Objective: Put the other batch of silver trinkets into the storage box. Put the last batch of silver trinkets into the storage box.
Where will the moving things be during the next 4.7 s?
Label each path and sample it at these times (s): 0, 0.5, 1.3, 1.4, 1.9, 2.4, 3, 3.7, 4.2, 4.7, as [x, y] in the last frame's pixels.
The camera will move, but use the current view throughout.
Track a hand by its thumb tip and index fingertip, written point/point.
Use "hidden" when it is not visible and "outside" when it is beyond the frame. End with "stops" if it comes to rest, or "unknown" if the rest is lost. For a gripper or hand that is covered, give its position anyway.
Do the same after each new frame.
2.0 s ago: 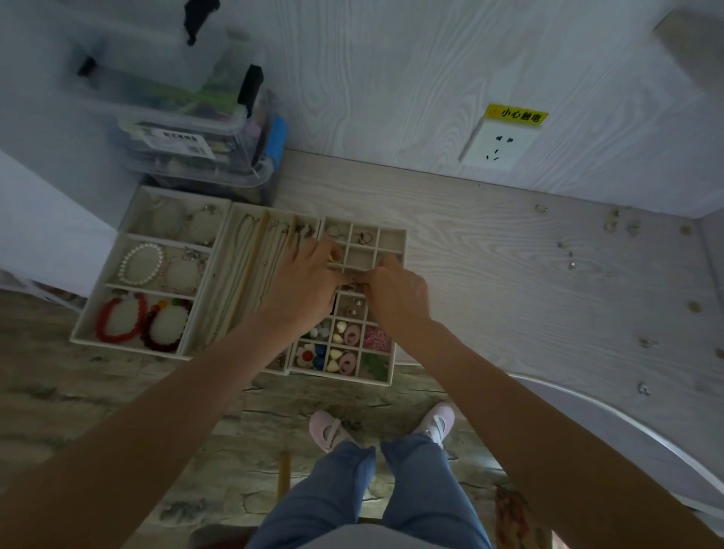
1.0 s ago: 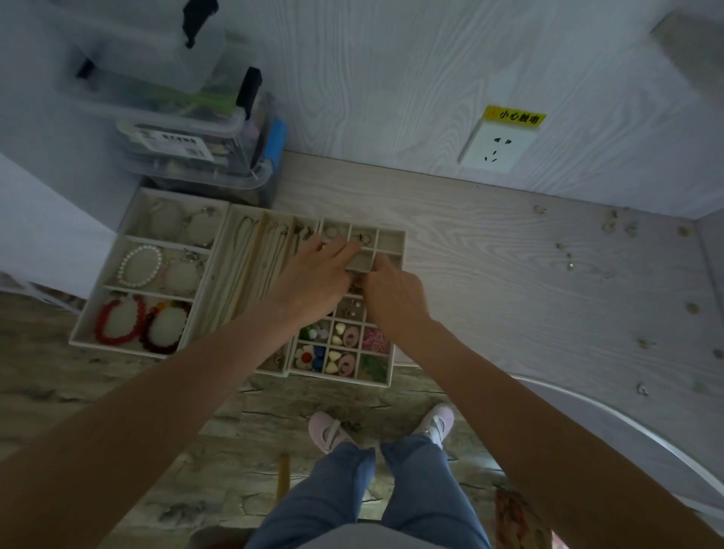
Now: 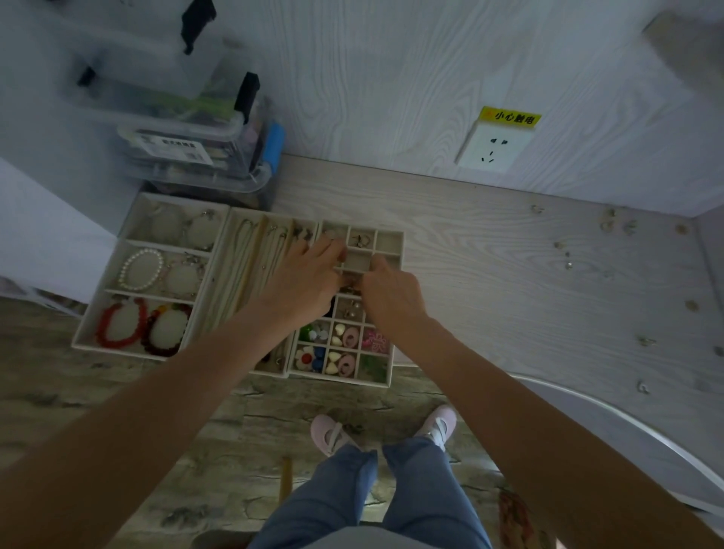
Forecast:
small silver earring: [645, 341] [645, 341] [645, 341] [645, 341] [645, 341] [645, 341] [645, 341] [645, 345] [654, 327] [514, 280]
left hand: [319, 293]/[343, 286] [340, 289]/[353, 274] [337, 284]/[366, 267] [334, 286]/[362, 267] [337, 293]/[358, 280] [333, 291]/[362, 270] [512, 291]/[513, 278] [646, 350]/[643, 338] [656, 322]/[658, 330] [504, 284]/[509, 288]
right hand: [371, 285]/[365, 284] [372, 285]/[365, 283] [371, 288]/[358, 280] [376, 280]/[354, 272] [384, 286]/[372, 283] [385, 283]/[364, 268] [567, 308]/[557, 284] [654, 349]/[647, 341] [648, 328]/[652, 324] [508, 285]/[498, 275]

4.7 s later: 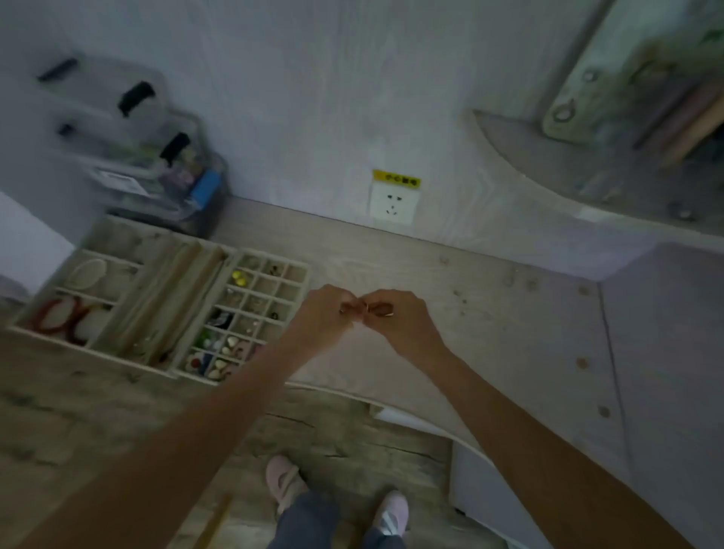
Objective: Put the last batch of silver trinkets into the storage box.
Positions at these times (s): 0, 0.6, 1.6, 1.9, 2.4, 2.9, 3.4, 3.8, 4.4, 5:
small silver earring: [364, 308] [286, 283] [285, 287] [276, 289] [273, 289] [273, 290] hidden hidden hidden hidden
curved silver earring: [512, 435] [512, 435] [512, 435] [512, 435] [512, 435] [512, 435] [511, 432] [509, 430] [497, 411] [343, 334]
left hand: [353, 311]/[363, 316] [206, 284]/[237, 260] [192, 288]/[229, 252] [197, 288]/[231, 254] [198, 289]/[230, 255] [240, 283]/[259, 255] [439, 371]/[455, 350] [513, 425]/[512, 414] [499, 411]/[489, 404] [342, 329]/[341, 325]
right hand: [360, 313]/[355, 304] [282, 283]/[285, 285] [289, 281]/[294, 285] [298, 287]/[281, 284] [302, 289]/[281, 284] [322, 292]/[304, 282] [496, 404]/[495, 369] [510, 437]/[514, 433] [504, 412]/[499, 410] [352, 329]/[346, 331]

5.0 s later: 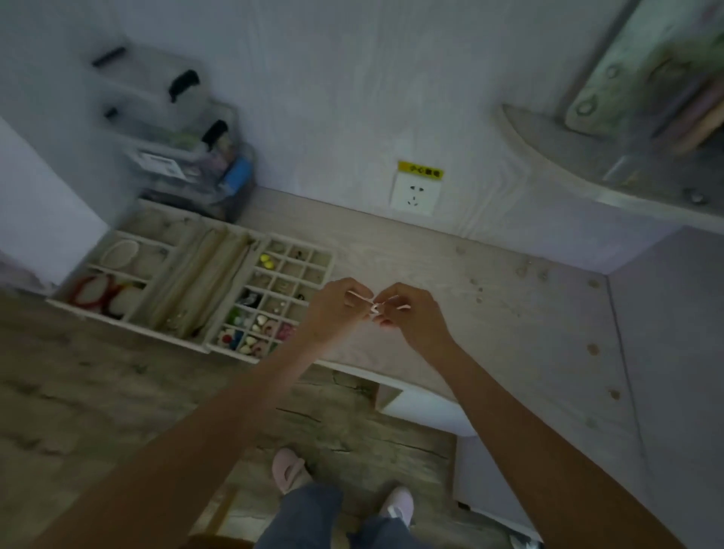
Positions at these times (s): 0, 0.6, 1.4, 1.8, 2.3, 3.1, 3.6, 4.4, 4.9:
curved silver earring: [374, 308] [271, 268] [290, 303] [289, 312] stops
small round metal earring: [614, 394] [614, 394] [614, 394] [614, 394] [614, 394] [614, 394] [614, 394] [596, 404] [584, 410]
round gold-toned earring: [593, 349] [593, 349] [593, 349] [593, 349] [593, 349] [593, 349] [593, 349] [583, 354] [550, 350]
left hand: [373, 304]/[372, 300] [245, 270]/[262, 259] [231, 299]/[259, 259] [230, 302]/[259, 265] [228, 305]/[260, 267] [274, 283]/[298, 262] [473, 312]/[478, 300] [570, 363]/[599, 350] [546, 352]/[549, 356]
right hand: [380, 306]/[377, 306] [284, 273]/[283, 272] [297, 301]/[301, 301] [293, 307]/[295, 304] [290, 308]/[293, 303] [329, 301]/[331, 299] [537, 361]/[549, 340] [591, 415]/[597, 392] [587, 414]/[586, 407]

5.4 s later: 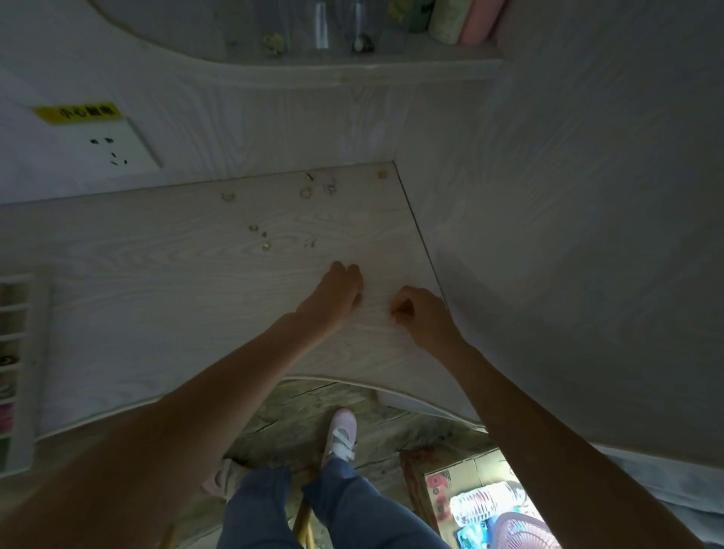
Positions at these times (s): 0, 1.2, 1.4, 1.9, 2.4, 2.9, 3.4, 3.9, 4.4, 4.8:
small round metal earring: [395, 311] outside outside outside outside outside outside hidden hidden hidden
round gold-toned earring: [356, 283] outside outside outside outside outside outside outside outside outside
left hand: [354, 288]/[355, 282] outside outside outside outside outside outside outside outside outside
right hand: [394, 315]/[392, 311] outside outside outside/[6, 377] outside/[2, 379] outside outside/[5, 375] outside/[11, 371] [2, 372]/[11, 364] [1, 372]/[8, 364]

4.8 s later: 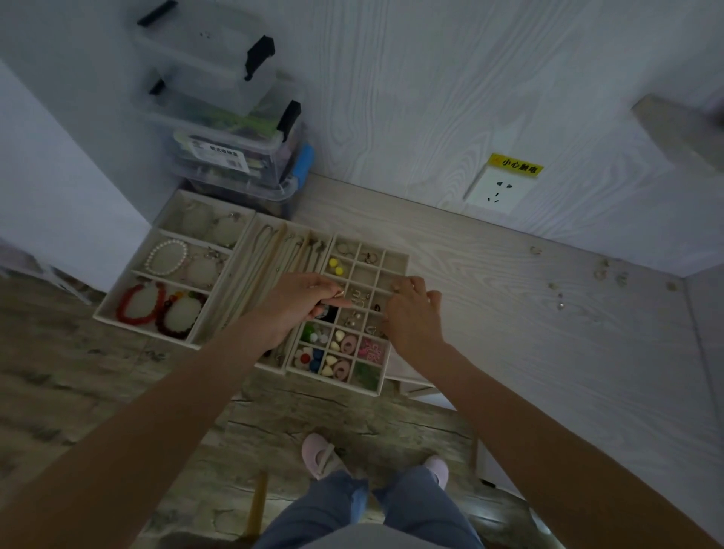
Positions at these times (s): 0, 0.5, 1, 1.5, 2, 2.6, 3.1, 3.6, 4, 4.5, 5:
round gold-toned earring: [338, 293] [336, 291] [329, 288] [328, 288] [330, 288] [356, 285] [357, 283] [366, 291] [367, 303] [337, 297] [336, 297]
left hand: [334, 286]/[344, 293] [330, 286]/[339, 291] [326, 283]/[332, 292] [323, 282]/[332, 288] [326, 280]/[336, 288] [362, 291]/[351, 279] [365, 288]/[355, 276] [369, 292]/[373, 289] [365, 301]/[369, 294] [340, 290]/[344, 289] [337, 289]/[342, 288]
right hand: [387, 317]/[387, 313] [388, 312]/[387, 310] [395, 315]/[387, 310] [395, 310]/[397, 306] [393, 316]/[390, 310] [359, 286]/[356, 295] [361, 283]/[358, 291] [370, 294]/[364, 289] [383, 306]/[378, 308] [390, 326]/[383, 320] [393, 305]/[387, 309]

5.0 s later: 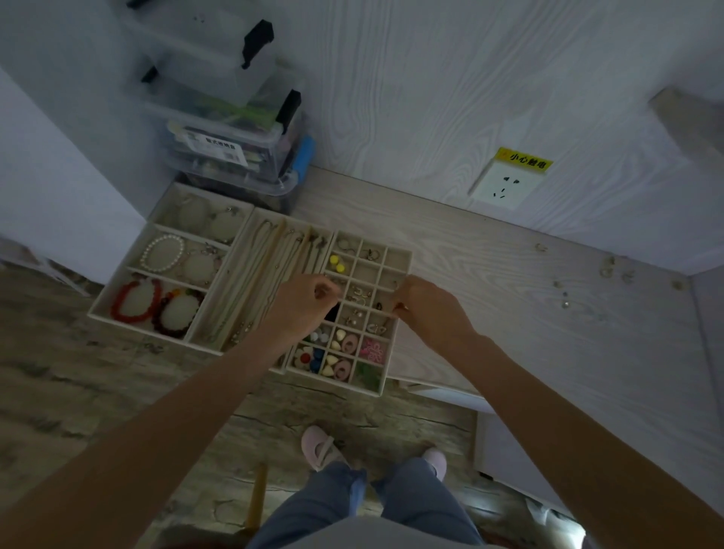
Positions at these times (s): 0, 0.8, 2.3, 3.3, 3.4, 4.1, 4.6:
round gold-toned earring: [337, 295] [341, 298] [361, 285] [387, 302] stops
left hand: [338, 287]/[343, 287] [342, 292]/[349, 296] [350, 309]/[380, 277] [305, 286]/[330, 249] stops
right hand: [395, 304]/[389, 307] [389, 308]/[395, 319] [362, 286]/[362, 281] [401, 300]/[394, 305] [403, 304]/[398, 313] [405, 286]/[398, 291] [403, 290]/[393, 294]

